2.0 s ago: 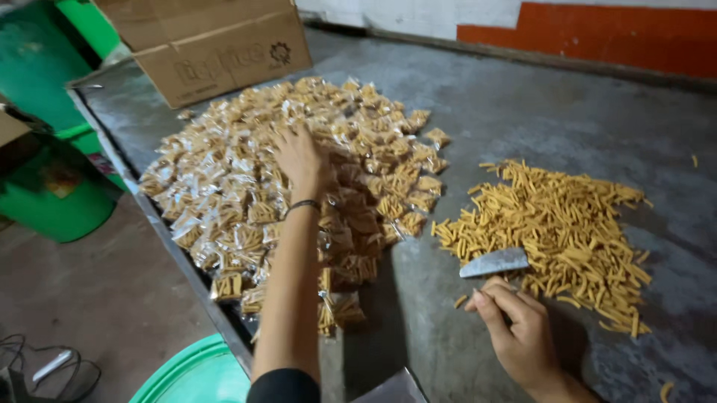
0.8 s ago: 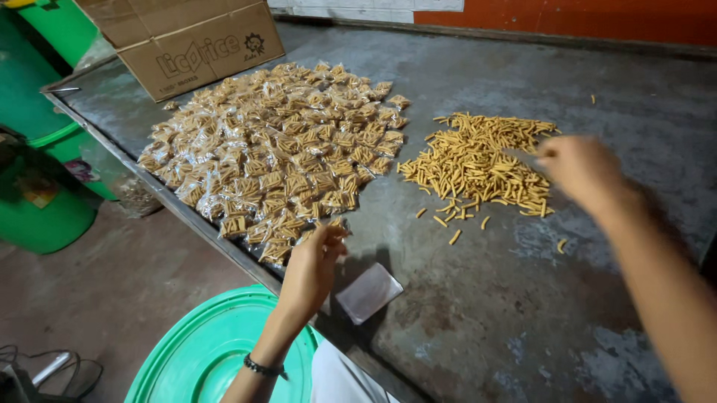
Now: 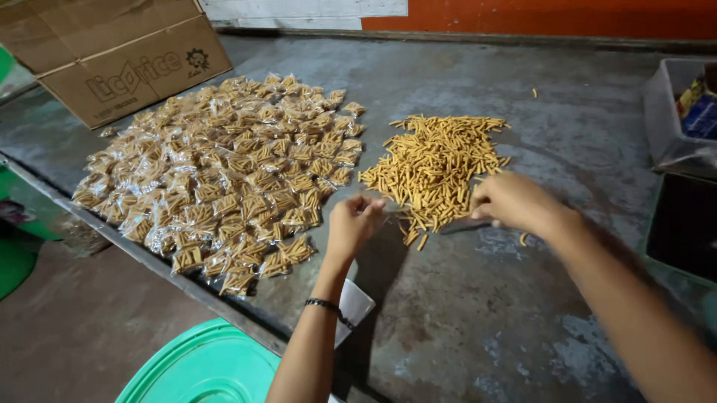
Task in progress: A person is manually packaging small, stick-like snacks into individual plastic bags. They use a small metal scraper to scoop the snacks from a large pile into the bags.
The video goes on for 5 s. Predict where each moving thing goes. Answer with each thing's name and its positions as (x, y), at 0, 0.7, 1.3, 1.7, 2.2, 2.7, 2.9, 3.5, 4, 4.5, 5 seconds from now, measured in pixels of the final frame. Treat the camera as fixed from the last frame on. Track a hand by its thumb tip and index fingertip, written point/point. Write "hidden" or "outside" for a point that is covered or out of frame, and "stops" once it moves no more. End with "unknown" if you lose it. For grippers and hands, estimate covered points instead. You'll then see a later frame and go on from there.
small metal scraper: (463, 225) (433, 205) (409, 226) (411, 211) (416, 206) (410, 213) stops
small clear plastic bag: (388, 213) (379, 225) (404, 243) (411, 240) (412, 236) (409, 243) (410, 243) (406, 238) stops
left hand: (383, 204)/(381, 209) (381, 210)/(380, 218) (403, 226)/(406, 226) (408, 231)/(415, 223) (411, 244)/(416, 229) (414, 249)/(417, 221) (414, 248)/(417, 221) (411, 246)/(412, 206) (412, 256)/(414, 250) (413, 251)/(414, 248) (412, 250)/(420, 242)
right hand: (476, 214)/(477, 221) (449, 197)/(446, 195) (421, 222)/(415, 220) (431, 219)/(420, 224) (437, 195)/(428, 180) (409, 219)/(406, 213) (418, 200)/(410, 201) (417, 209)/(411, 202) (414, 221)/(408, 215) (413, 225)/(408, 226) (411, 221)/(407, 226)

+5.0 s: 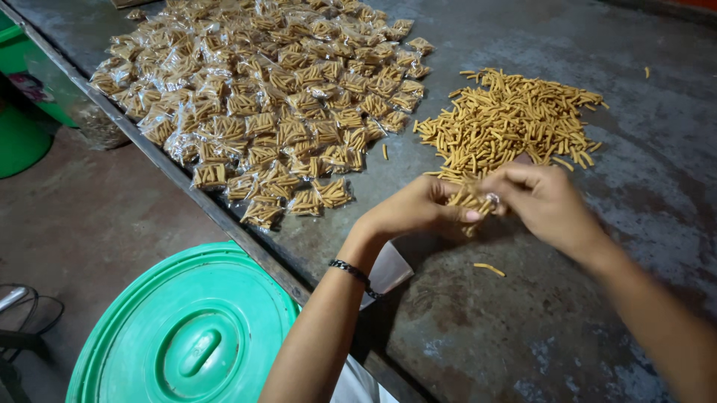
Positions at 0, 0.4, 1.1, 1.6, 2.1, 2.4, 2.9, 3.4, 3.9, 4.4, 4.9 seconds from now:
small clear plastic bag: (474, 205) (517, 201) (461, 187) (462, 210) (467, 212) (469, 201) (464, 210) (463, 212) (463, 212) (469, 206) (468, 189)
left hand: (479, 222)/(488, 215) (463, 174)/(483, 173) (460, 202)/(468, 173) (460, 220)/(475, 175) (468, 229)/(482, 207) (468, 218)/(465, 212) (471, 232)/(488, 198) (469, 237)/(487, 207) (469, 241)/(488, 211) (473, 208)/(463, 215) (475, 207)/(468, 195)
right hand: (484, 187)/(475, 192) (533, 181)/(535, 191) (493, 283)/(493, 291) (477, 204)/(468, 189) (481, 201)/(477, 196) (518, 158)/(519, 148) (473, 197)/(470, 183) (485, 193)/(479, 200) (494, 174)/(492, 172) (480, 192)/(486, 194) (486, 183)/(485, 184)

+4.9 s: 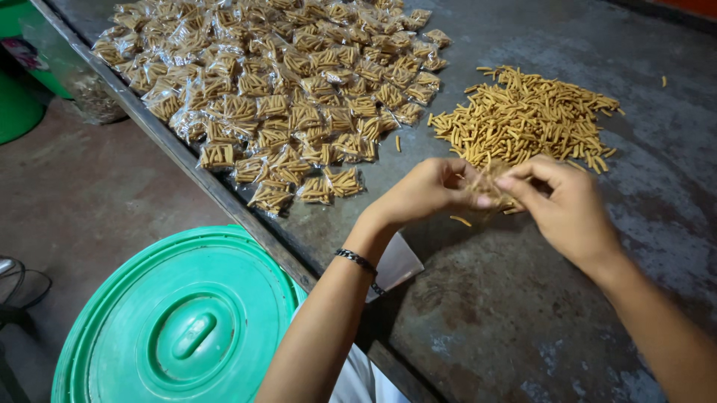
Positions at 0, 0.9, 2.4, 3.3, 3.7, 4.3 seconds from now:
small metal scraper: (531, 177) (531, 177) (531, 177) (533, 173) (497, 251) (497, 171)
small clear plastic bag: (484, 188) (497, 163) (218, 58) hidden hidden hidden
small clear plastic bag: hidden hidden (381, 268) (382, 238) (417, 138) (426, 173)
left hand: (491, 206)/(484, 194) (485, 165)/(471, 168) (249, 67)/(236, 73) (370, 232)/(367, 232) (418, 141)/(417, 152) (423, 170)/(422, 155)
right hand: (503, 183)/(502, 184) (507, 172)/(512, 177) (460, 217)/(459, 221) (561, 173)/(554, 172) (510, 239)/(516, 247) (517, 173)/(518, 168)

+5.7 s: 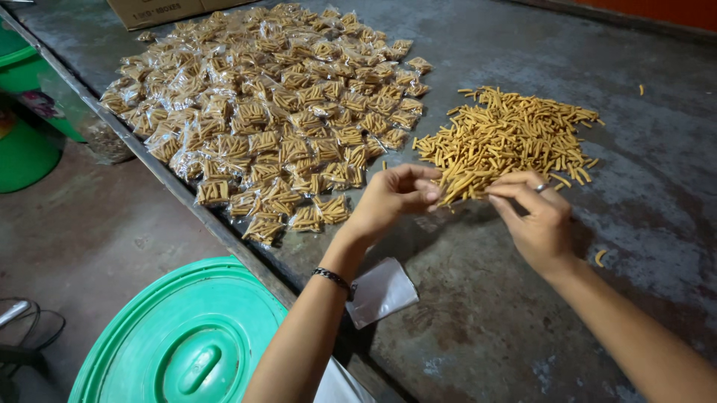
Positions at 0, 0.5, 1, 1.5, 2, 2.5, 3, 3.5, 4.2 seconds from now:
small metal scraper: (476, 193) (492, 181) (492, 177) (478, 186) (478, 186) (495, 175) (498, 171) (468, 195) (479, 177)
small clear plastic bag: (431, 199) (450, 212) (439, 194) (443, 201) (439, 198) (441, 201) (442, 195) (434, 212) (441, 216)
left hand: (436, 198)/(436, 176) (438, 200)/(442, 192) (427, 185)/(427, 188) (430, 186)/(429, 187) (429, 185)/(427, 182) (432, 186)/(428, 187) (428, 183)/(426, 183) (441, 197)/(436, 186) (453, 228)/(454, 215)
right hand: (489, 193)/(485, 194) (509, 179)/(509, 176) (515, 176)/(516, 175) (500, 186)/(499, 183) (498, 187)/(499, 183) (517, 175)/(518, 173) (520, 173)/(522, 175) (485, 198)/(478, 194) (494, 188)/(478, 189)

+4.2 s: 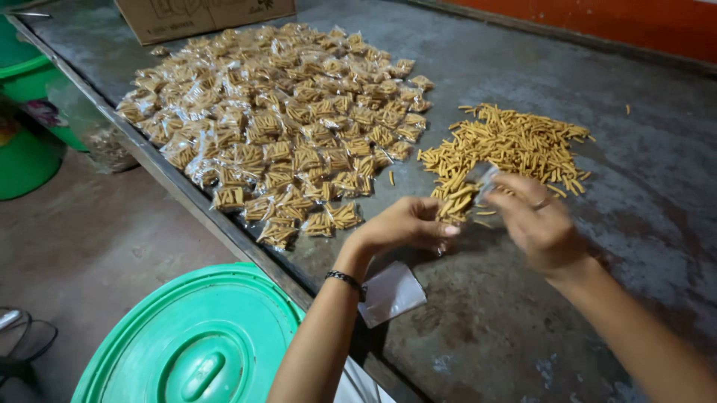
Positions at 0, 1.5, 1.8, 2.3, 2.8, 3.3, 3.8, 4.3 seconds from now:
small metal scraper: (484, 185) (503, 198) (503, 198) (503, 198) (503, 198) hidden hidden hidden
small clear plastic bag: (447, 222) (410, 174) (391, 161) (422, 196) (444, 227) (449, 218) (450, 211) (441, 207)
left hand: (458, 232)/(458, 222) (428, 182)/(419, 182) (401, 169)/(398, 172) (431, 208)/(430, 199) (445, 229)/(447, 217) (448, 211)/(453, 199) (449, 211)/(446, 204) (454, 231)/(452, 209)
right hand: (497, 195)/(483, 195) (425, 232)/(425, 203) (430, 242)/(427, 224) (453, 201)/(453, 181) (448, 210)/(448, 212) (450, 205)/(451, 202) (452, 201)/(454, 206) (453, 197)/(452, 195)

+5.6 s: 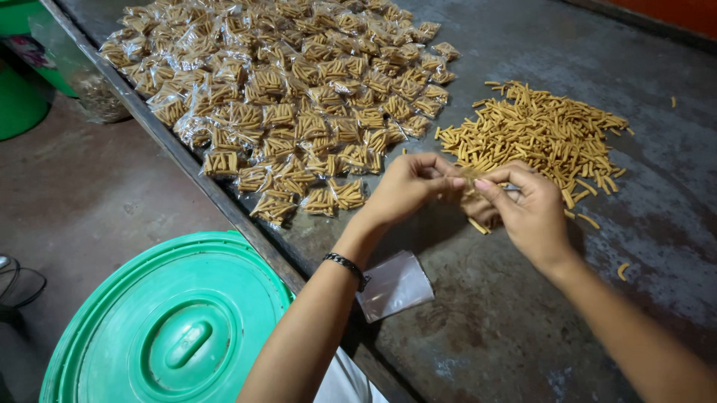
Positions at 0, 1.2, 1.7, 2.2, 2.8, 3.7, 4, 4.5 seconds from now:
small clear plastic bag: (472, 196) (467, 221) (464, 181) (466, 197) (469, 193) (474, 202) (474, 209) (578, 187)
left hand: (463, 187)/(461, 181) (473, 220)/(479, 170) (469, 174)/(468, 170) (473, 206)/(477, 183) (461, 173)/(469, 171) (480, 212)/(483, 196) (469, 224)/(474, 202) (441, 147)/(470, 133)
right hand: (483, 181)/(477, 181) (470, 208)/(465, 199) (465, 190)/(469, 181) (477, 185)/(475, 180) (483, 179)/(478, 177) (488, 170)/(482, 177) (475, 188)/(475, 181) (543, 193)/(539, 188)

